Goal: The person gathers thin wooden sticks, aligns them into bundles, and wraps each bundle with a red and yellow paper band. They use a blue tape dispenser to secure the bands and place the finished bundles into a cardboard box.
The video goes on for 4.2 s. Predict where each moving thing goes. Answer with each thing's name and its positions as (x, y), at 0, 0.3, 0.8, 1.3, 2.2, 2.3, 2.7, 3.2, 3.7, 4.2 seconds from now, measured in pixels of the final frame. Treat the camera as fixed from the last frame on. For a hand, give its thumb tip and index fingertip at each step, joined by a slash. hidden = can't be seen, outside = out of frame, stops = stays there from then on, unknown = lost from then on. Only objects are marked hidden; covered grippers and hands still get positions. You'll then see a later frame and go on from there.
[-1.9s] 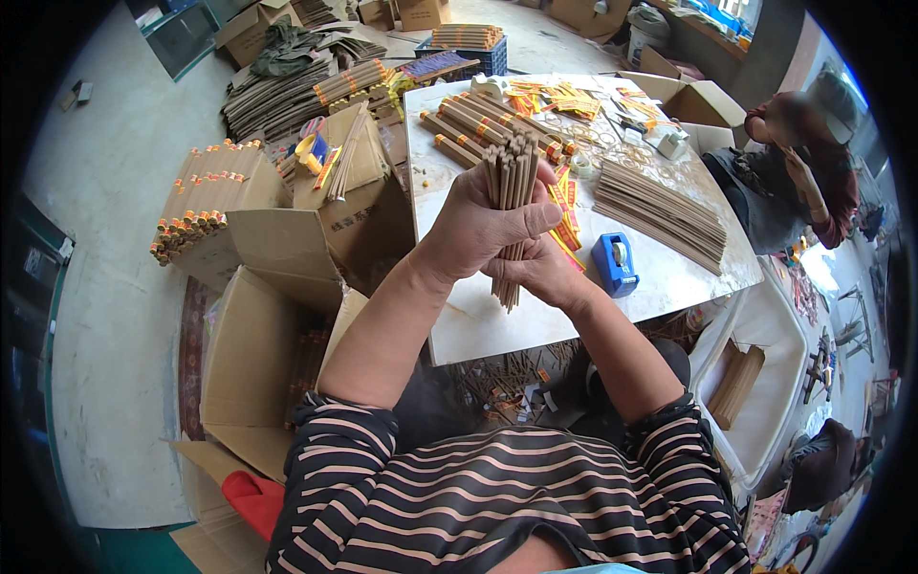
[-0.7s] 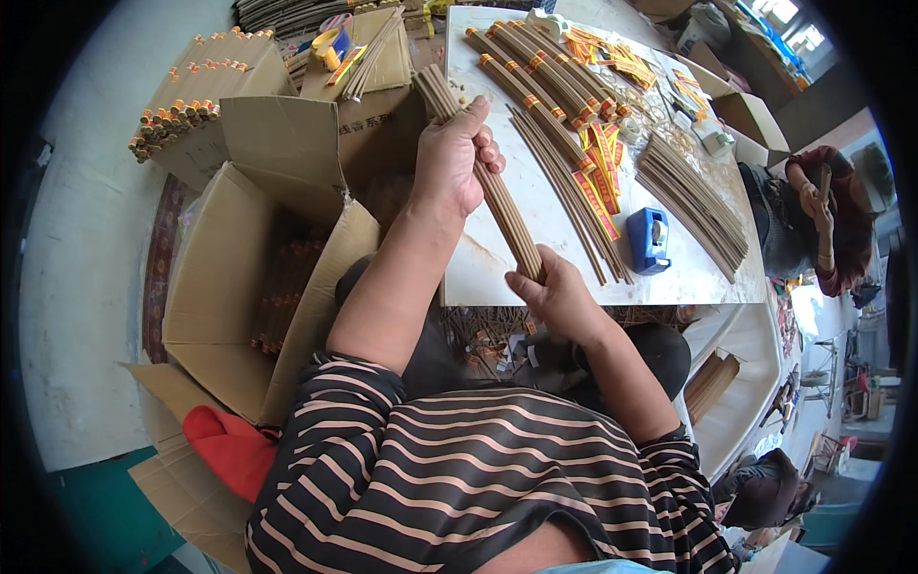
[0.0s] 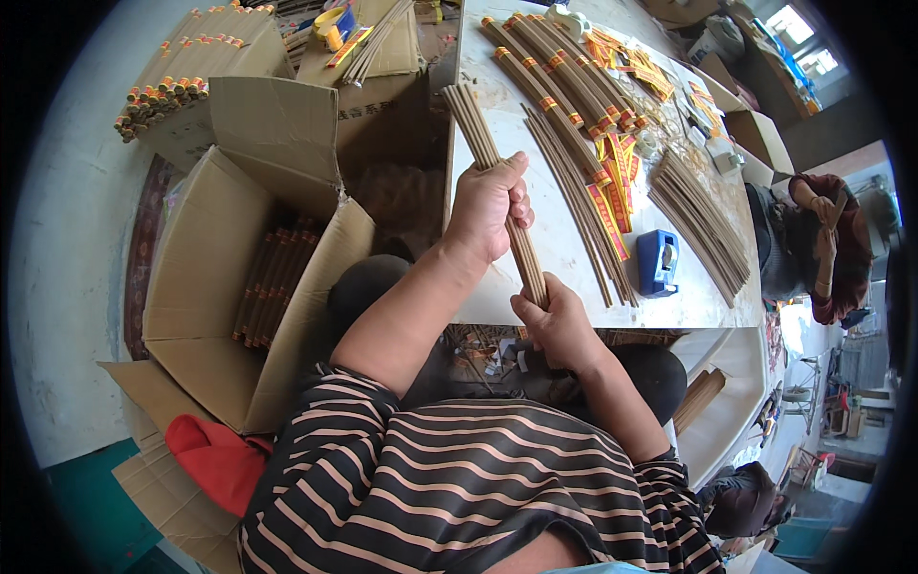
bundle of thin wooden sticks: (509, 215) (518, 228) (519, 235) (477, 204) (501, 219) (500, 220) (508, 221) (509, 190) (570, 158) (560, 152)
pair of thin wooden sticks: hidden hidden hidden hidden (568, 203) (577, 207) (536, 217) hidden hidden hidden
left hand: (524, 155)/(511, 180) (523, 157)/(508, 182) (519, 156)/(503, 193) (455, 123)/(455, 156) (492, 147)/(495, 169) (490, 148)/(496, 168) (503, 150)/(525, 168) (532, 148)/(527, 157) (615, 173)/(599, 162) (606, 156)/(585, 152)
right hand: (513, 302)/(523, 303) (517, 310)/(524, 316) (519, 311)/(525, 315) (593, 255)/(606, 253) (593, 254)/(599, 250) (596, 254)/(602, 248) (565, 283)/(562, 276) (546, 282)/(542, 264) (570, 268)/(567, 258) (570, 259)/(574, 237)

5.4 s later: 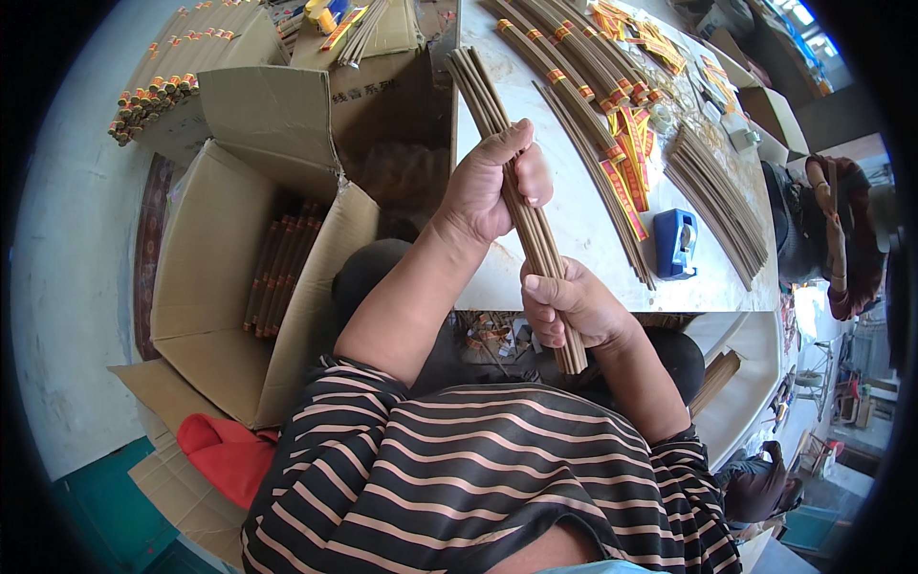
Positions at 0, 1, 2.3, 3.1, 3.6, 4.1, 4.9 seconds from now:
bundle of thin wooden sticks: (526, 210) (526, 216) (526, 218) (501, 194) (507, 196) (501, 196) (553, 148)
single thin wooden stick: hidden hidden hidden (598, 173) (552, 159) hidden hidden
left hand: (527, 124)/(516, 152) (538, 137)/(528, 158) (528, 124)/(514, 158) (472, 103)/(482, 139) (485, 113)/(493, 146) (472, 105)/(486, 142) (623, 149)/(591, 156)
right hand: (523, 281)/(534, 289) (515, 283)/(530, 281) (515, 298)/(526, 294) (620, 226)/(627, 230) (592, 253)/(592, 237) (560, 286)/(550, 251) (518, 252)/(528, 242)

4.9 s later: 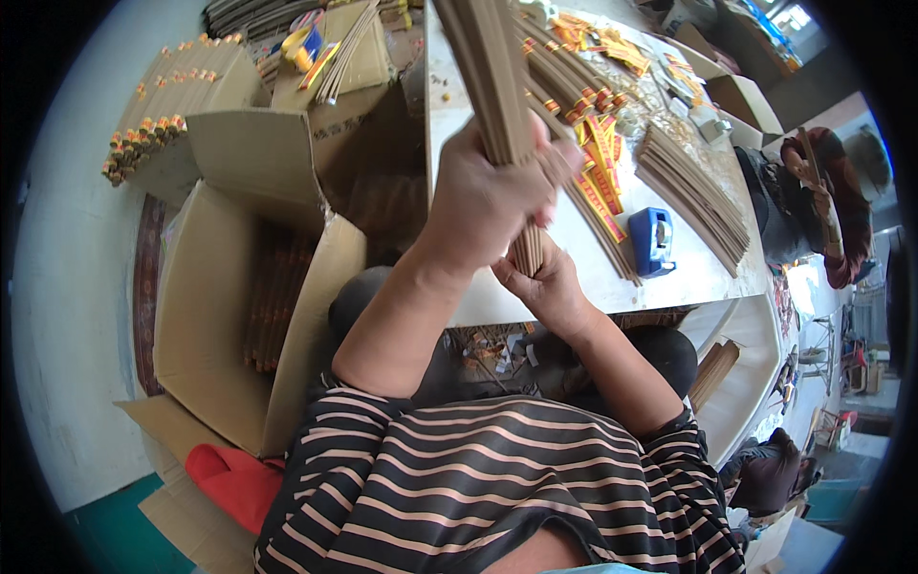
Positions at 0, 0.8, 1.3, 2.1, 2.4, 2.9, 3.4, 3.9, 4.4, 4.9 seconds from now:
bundle of thin wooden sticks: (511, 165) (546, 168) (489, 224) (489, 225) (483, 223) (482, 222) (480, 220) (571, 184) (589, 201) (548, 186)
left hand: (570, 157)/(540, 168) (598, 179)/(573, 181) (472, 127)/(466, 160) (487, 155)/(474, 173) (480, 154)/(466, 169) (480, 154)/(465, 167) (474, 151)/(467, 155) (629, 181)/(615, 173) (643, 209)/(618, 218) (620, 146)/(585, 167)
right hand: (493, 267)/(502, 257) (502, 249)/(505, 238) (492, 294)/(511, 295) (492, 286)/(514, 285) (488, 284)/(511, 282) (496, 275)/(520, 277) (488, 283)/(510, 287) (513, 250)/(526, 227) (532, 228)/(534, 209) (523, 264)/(534, 254)

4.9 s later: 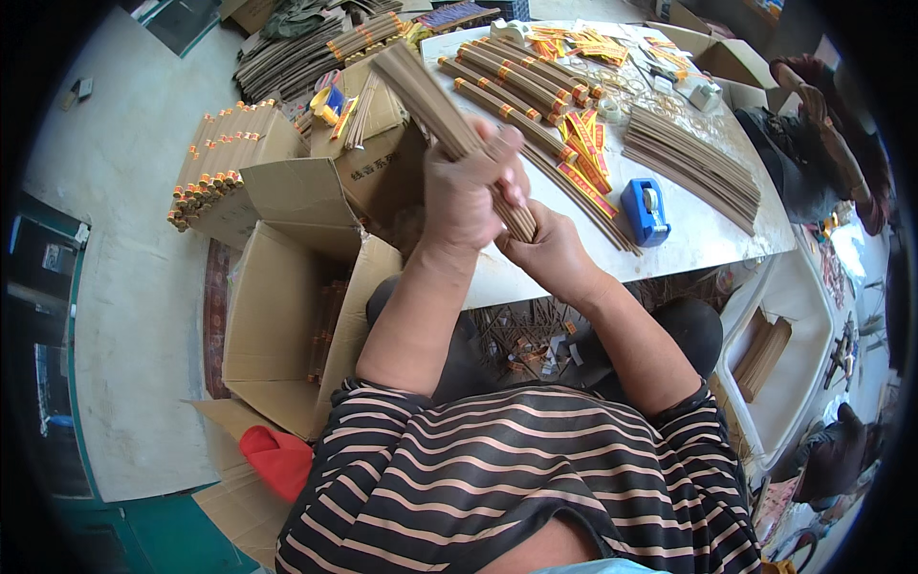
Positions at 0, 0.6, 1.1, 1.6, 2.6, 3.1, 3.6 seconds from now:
bundle of thin wooden sticks: (485, 169) (502, 162) (528, 177) (533, 172) (537, 198) (546, 200) (521, 167)
left hand: (502, 120)/(484, 144) (531, 83)/(506, 100) (572, 115)/(540, 115) (590, 118)/(560, 112) (599, 153)/(554, 156) (598, 167)/(566, 167) (565, 131)/(536, 137)
right hand: (497, 239)/(510, 232) (506, 213)/(524, 209) (509, 222)/(526, 221) (510, 240)/(519, 236) (517, 259)/(524, 253) (511, 235)/(515, 226) (501, 224)/(503, 211)

